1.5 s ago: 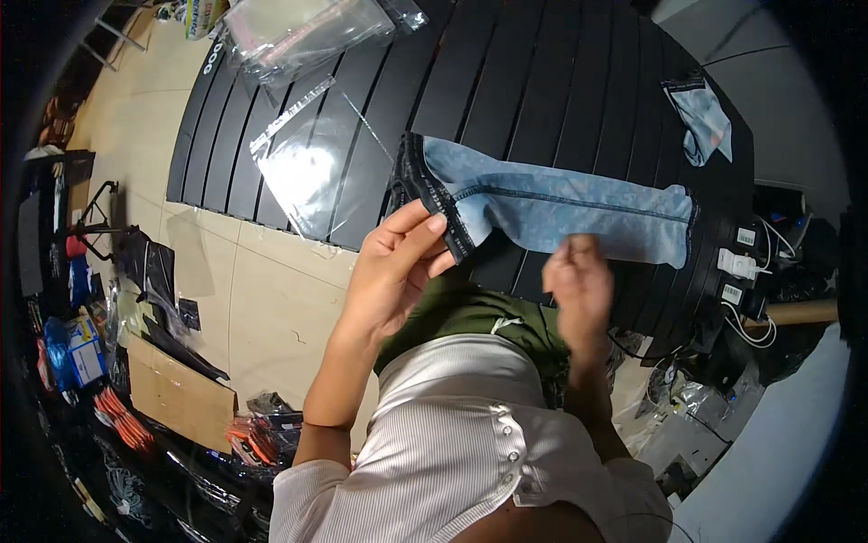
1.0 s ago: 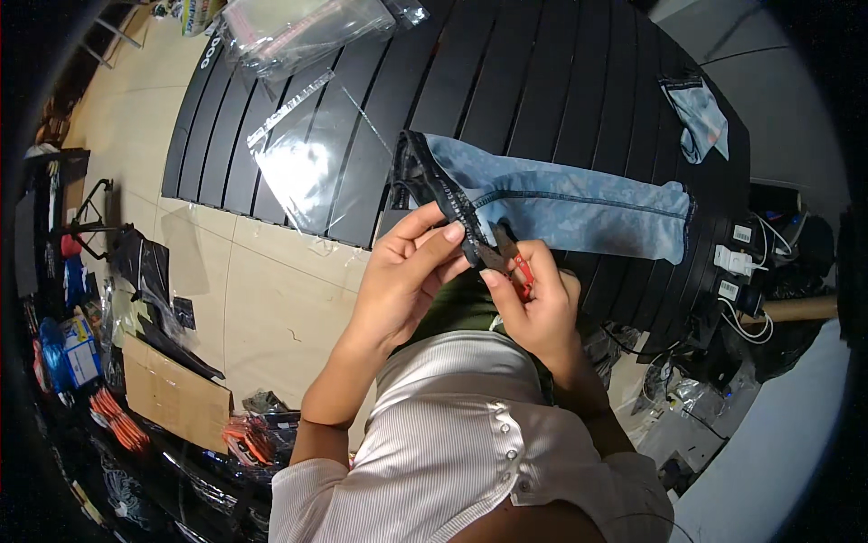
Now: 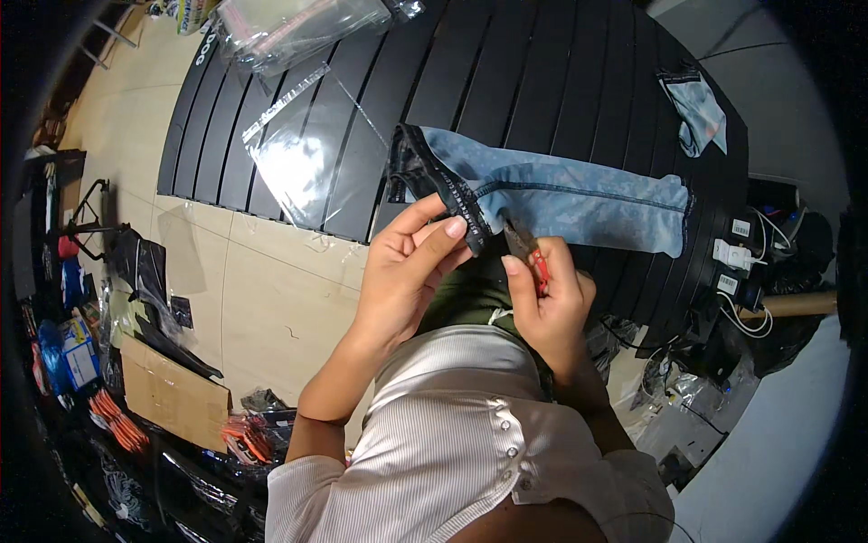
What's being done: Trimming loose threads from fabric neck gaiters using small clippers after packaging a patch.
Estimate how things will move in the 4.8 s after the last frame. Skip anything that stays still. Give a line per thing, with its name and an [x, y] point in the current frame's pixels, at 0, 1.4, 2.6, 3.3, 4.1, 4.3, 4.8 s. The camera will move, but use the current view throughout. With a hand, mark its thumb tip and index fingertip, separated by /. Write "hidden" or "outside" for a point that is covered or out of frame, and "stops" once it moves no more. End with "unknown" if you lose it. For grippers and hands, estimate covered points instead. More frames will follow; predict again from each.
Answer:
camouflage neck gaiter with light blue inside: [547, 195] [539, 195] [537, 189] [556, 200] [519, 191] [543, 189] [533, 195]
red-handled thread clippers: [529, 255] [503, 254] [533, 250] [479, 167] [360, 242] [450, 199] [632, 235]
left hand: [455, 224]/[462, 197] [461, 243]/[457, 202] [443, 226]/[456, 213] [415, 233]/[424, 219] [458, 250]/[448, 226] [457, 255]/[459, 232] [470, 279]/[480, 220]
right hand: [509, 257]/[524, 255] [484, 254]/[504, 253] [486, 239]/[531, 245] [477, 169]/[477, 154] [340, 248]/[356, 243] [403, 190]/[427, 192] [575, 239]/[576, 228]

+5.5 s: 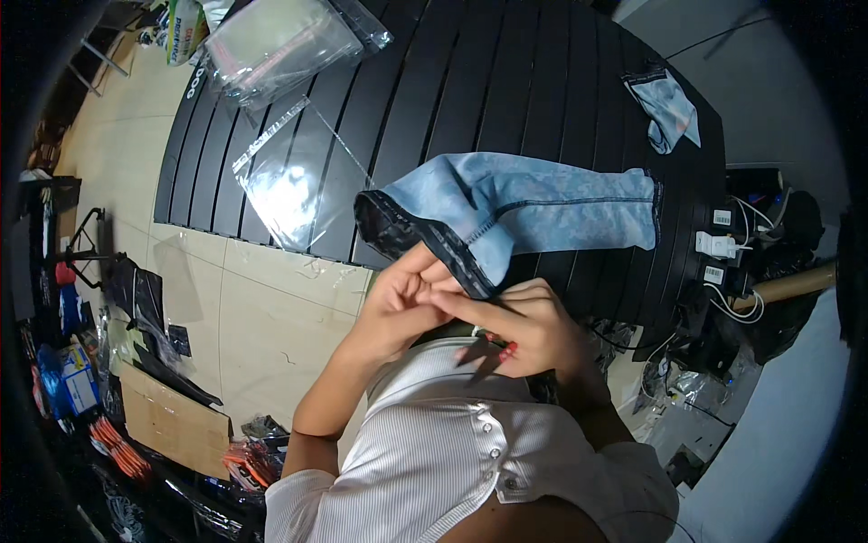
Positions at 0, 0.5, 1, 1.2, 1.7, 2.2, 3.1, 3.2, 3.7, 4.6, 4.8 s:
red-handled thread clippers: [491, 353] [479, 351] [531, 356] [527, 354] [683, 236] [597, 179] [569, 185] [568, 183] [575, 177] stops
left hand: [443, 313]/[461, 235] [404, 305]/[457, 229] [433, 269]/[462, 241] [436, 268]/[463, 246] [429, 274]/[421, 238] [386, 217]/[375, 207] [409, 198]/[405, 194] [398, 198]/[397, 191] [280, 237]/[261, 221] [418, 197]/[414, 185] [409, 193]/[404, 186]
right hand: [463, 346]/[450, 286] [461, 351]/[451, 285] [485, 352]/[489, 319] [484, 343]/[487, 315] [678, 220]/[684, 223] [579, 179]/[588, 166] [554, 186]/[560, 176] stops

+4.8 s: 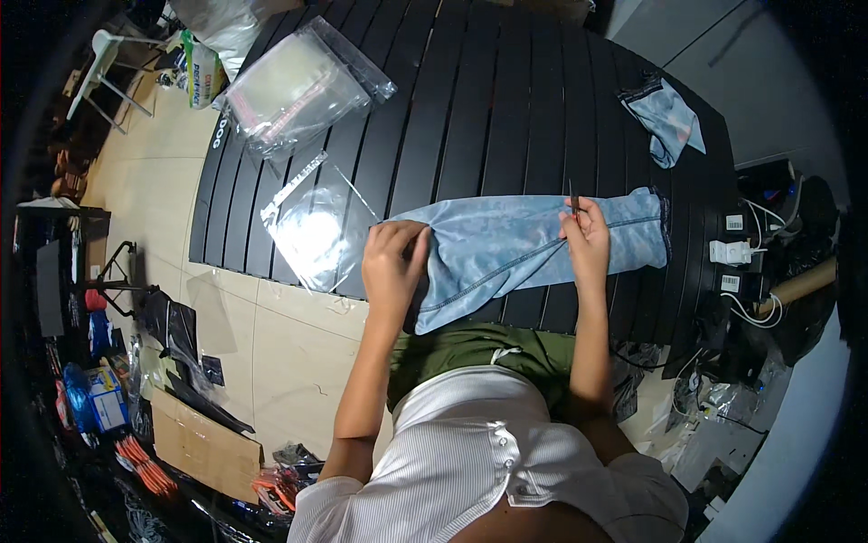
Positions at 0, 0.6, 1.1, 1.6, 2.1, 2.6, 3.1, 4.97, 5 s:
camouflage neck gaiter with light blue inside: [522, 244] [522, 244] [531, 239] [532, 238] [534, 238] [527, 243] [523, 240] [539, 236] [534, 214]
red-handled thread clippers: [574, 205] [663, 213] [668, 229] [667, 228] [671, 237] [674, 246] [674, 246] hidden hidden
left hand: [425, 234]/[420, 228] [370, 266]/[365, 286] [421, 278]/[400, 288] [419, 273]/[401, 279] [405, 255]/[389, 267] [377, 238]/[377, 253] [457, 248]/[446, 222] [295, 170]/[292, 121] [313, 164]/[314, 125]
right hand: [563, 214]/[568, 201] [646, 215]/[659, 209] [673, 221]/[687, 220] [671, 220]/[687, 215] [670, 220]/[687, 215] [681, 216]/[687, 214] [630, 248]/[650, 241] [731, 234]/[719, 211] [713, 222]/[710, 200]

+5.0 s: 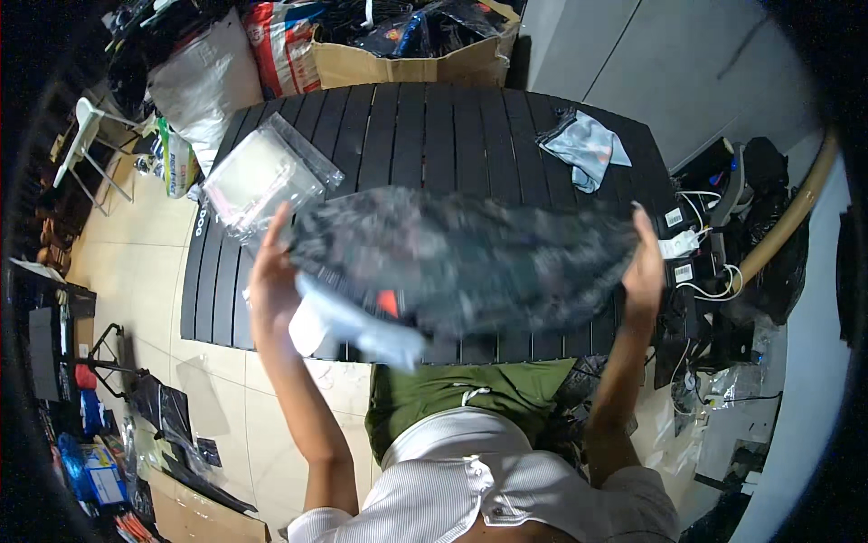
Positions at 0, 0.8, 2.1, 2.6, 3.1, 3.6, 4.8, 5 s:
camouflage neck gaiter with light blue inside: [461, 261] [468, 279] [470, 245] [466, 246] [460, 242] [462, 246] stops
red-handled thread clippers: hidden hidden [618, 272] [636, 242] [485, 266] [407, 301] [416, 305] [397, 317]
left hand: [280, 245]/[278, 214] [327, 318]/[318, 276] [364, 319]/[349, 288] [374, 313]/[362, 296] [347, 315]/[348, 311] [360, 321]/[359, 313] [334, 320]/[341, 317] [326, 321]/[336, 318]
right hand: [637, 222]/[633, 204] [604, 276]/[602, 238] [616, 251]/[633, 247] [628, 244]/[635, 243] [461, 274]/[458, 268] [385, 303]/[391, 300] [394, 314]/[394, 307] [380, 329]/[374, 310]

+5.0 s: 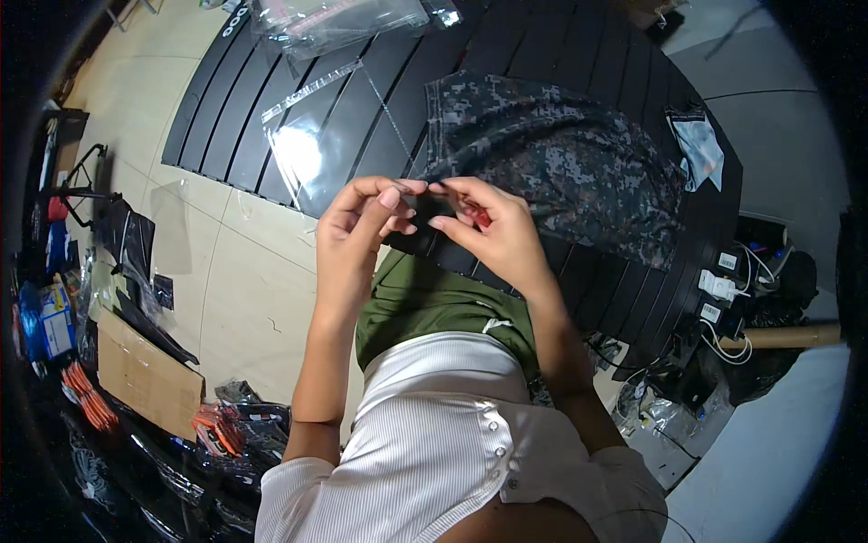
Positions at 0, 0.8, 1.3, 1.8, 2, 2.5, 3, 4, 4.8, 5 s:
red-handled thread clippers: [479, 216] [456, 233] [448, 220] [449, 225] [495, 224] [530, 213] [550, 221] [515, 244] [508, 248] [523, 242]
left hand: [386, 188]/[399, 187] [410, 229]/[409, 223] [442, 260]/[442, 252] [435, 269]/[437, 258] [317, 248]/[319, 245] [311, 263]/[303, 241] [378, 210]/[399, 226] [438, 221]/[441, 195] [446, 228]/[437, 185] [449, 228]/[449, 195]
right hand: [443, 218]/[444, 192] [449, 245]/[471, 233] [434, 234]/[462, 227] [434, 237]/[461, 233] [469, 225]/[495, 232] [506, 214]/[521, 220] [518, 204]/[538, 211] [470, 224]/[500, 229] [468, 213]/[500, 225] [471, 212]/[506, 224]

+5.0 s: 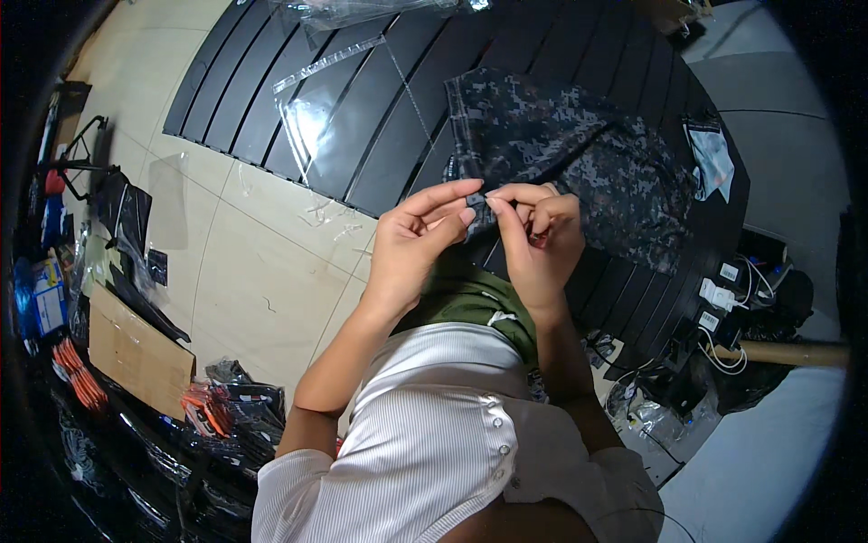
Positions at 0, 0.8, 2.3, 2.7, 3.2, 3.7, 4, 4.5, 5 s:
camouflage neck gaiter with light blue inside: [572, 162] [571, 165] [574, 174] [573, 175] stops
red-handled thread clippers: [542, 236] [542, 264] [519, 228] [527, 241] [522, 234] [533, 247] [526, 239] [538, 235] [523, 241]
left hand: [468, 215]/[468, 181] [472, 216]/[468, 183] [488, 233]/[473, 175] [483, 227]/[477, 186] [483, 230]/[479, 189] [474, 223]/[470, 184] [479, 226]/[468, 178] [477, 229]/[468, 179] [485, 240]/[460, 164]
right hand: [491, 201]/[527, 217] [497, 215]/[530, 240] [505, 236]/[522, 247] [508, 243]/[527, 254] [505, 238]/[525, 250] [513, 249]/[530, 260] [505, 245]/[526, 259] [519, 240]/[532, 254] [504, 247]/[527, 260]

